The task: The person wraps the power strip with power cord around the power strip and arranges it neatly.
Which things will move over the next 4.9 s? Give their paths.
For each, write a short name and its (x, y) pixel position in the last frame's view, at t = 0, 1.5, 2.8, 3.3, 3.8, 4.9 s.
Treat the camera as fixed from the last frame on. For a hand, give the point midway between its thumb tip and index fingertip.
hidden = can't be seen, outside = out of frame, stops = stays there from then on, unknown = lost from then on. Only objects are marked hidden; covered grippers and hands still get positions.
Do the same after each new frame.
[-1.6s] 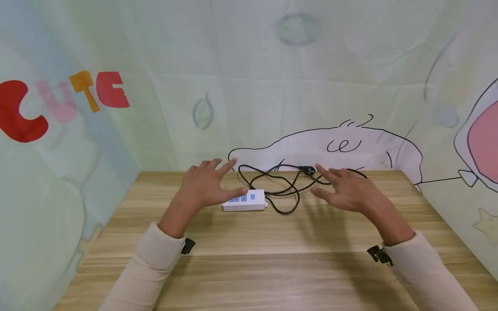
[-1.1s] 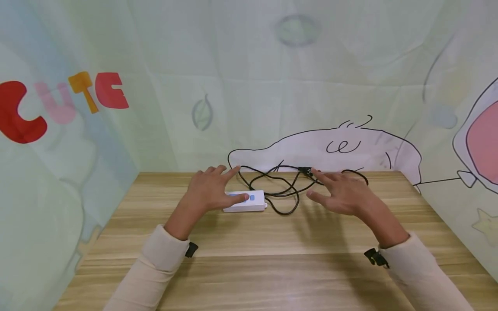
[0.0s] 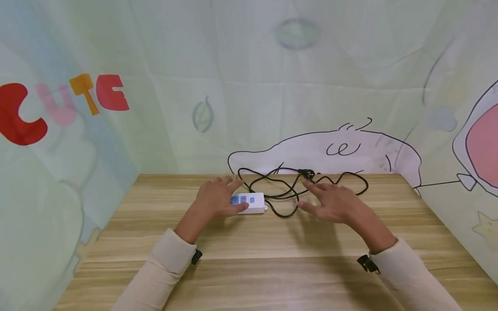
left hand: (236, 191) (238, 201) (239, 203) stops
right hand: (291, 190) (282, 202) (272, 207) (275, 213) stops

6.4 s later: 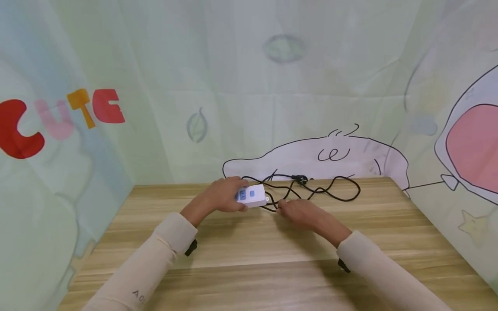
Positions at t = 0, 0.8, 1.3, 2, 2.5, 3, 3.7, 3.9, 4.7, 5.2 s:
white power strip with black cord: (248, 196) (254, 193) (254, 196) (256, 197) (257, 202) (257, 201) (258, 199) (259, 196) (266, 186) (267, 183)
left hand: (240, 196) (246, 194) (244, 196) (243, 196) (245, 199) (246, 199) (246, 198) (247, 194) (256, 186) (257, 183)
right hand: (272, 210) (260, 209) (260, 218) (260, 213) (259, 207) (258, 197) (261, 186) (262, 181) (265, 174) (265, 178)

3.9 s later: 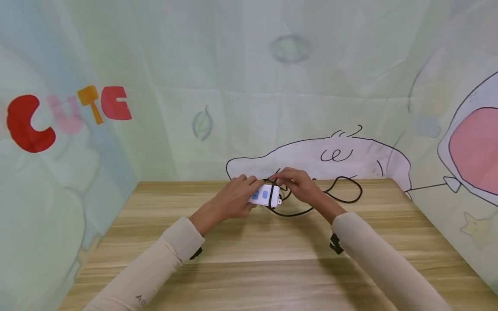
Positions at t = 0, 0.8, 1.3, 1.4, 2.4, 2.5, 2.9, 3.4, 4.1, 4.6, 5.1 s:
white power strip with black cord: (262, 194) (269, 184) (270, 182) (270, 182) (264, 174) (264, 174) (260, 173) (258, 173) (258, 181) (263, 185) (264, 190)
left hand: (251, 193) (260, 185) (260, 182) (260, 181) (254, 175) (253, 174) (249, 173) (246, 174) (243, 183) (248, 185) (249, 190)
right hand: (265, 180) (268, 173) (268, 177) (268, 177) (261, 188) (261, 189) (261, 194) (266, 196) (267, 193) (265, 188) (262, 186)

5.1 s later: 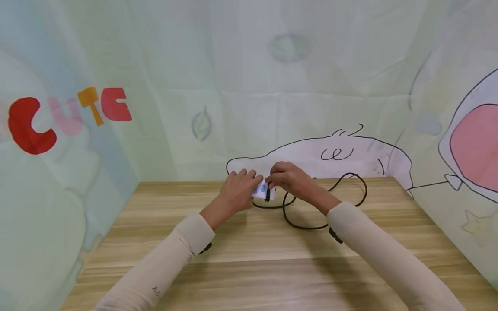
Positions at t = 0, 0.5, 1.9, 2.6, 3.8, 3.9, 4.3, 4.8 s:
white power strip with black cord: (261, 189) (262, 191) (265, 196) (264, 194) (256, 169) (255, 169) stops
left hand: (246, 189) (249, 188) (254, 191) (253, 191) (242, 169) (241, 170) (239, 168) (239, 166)
right hand: (259, 185) (262, 181) (266, 167) (255, 162) (246, 178) (246, 179) (249, 186) (251, 195)

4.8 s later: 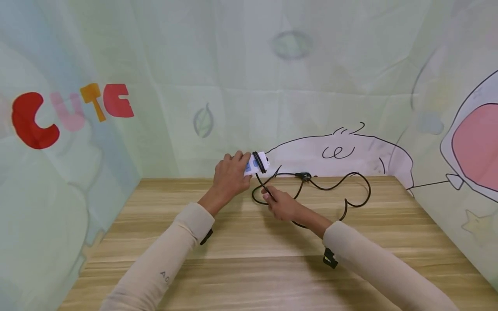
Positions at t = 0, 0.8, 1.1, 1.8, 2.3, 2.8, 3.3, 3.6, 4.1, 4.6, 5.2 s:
white power strip with black cord: (254, 164) (253, 165) (253, 162) (250, 163) (255, 172) (257, 181) (264, 183) (265, 181) (265, 172) (261, 167) (251, 161)
left hand: (240, 164) (239, 165) (239, 163) (236, 164) (241, 171) (246, 178) (254, 180) (254, 178) (254, 172) (251, 167) (242, 164)
right hand: (252, 192) (257, 217) (258, 216) (265, 211) (266, 182) (262, 158) (262, 153) (262, 155) (259, 169) (259, 175) (263, 185)

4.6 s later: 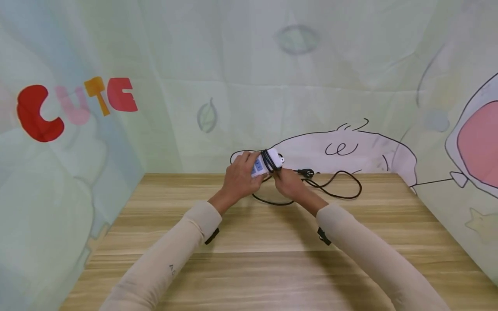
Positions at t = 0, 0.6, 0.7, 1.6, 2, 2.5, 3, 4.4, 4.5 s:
white power strip with black cord: (264, 163) (253, 157) (253, 158) (253, 158) (255, 172) (263, 185) (269, 189) (268, 185) (268, 184)
left hand: (253, 163) (244, 160) (244, 159) (242, 160) (242, 173) (251, 183) (256, 185) stops
right hand: (262, 171) (265, 181) (266, 180) (260, 193) (265, 197) (261, 184) (261, 174) (264, 157) (263, 153)

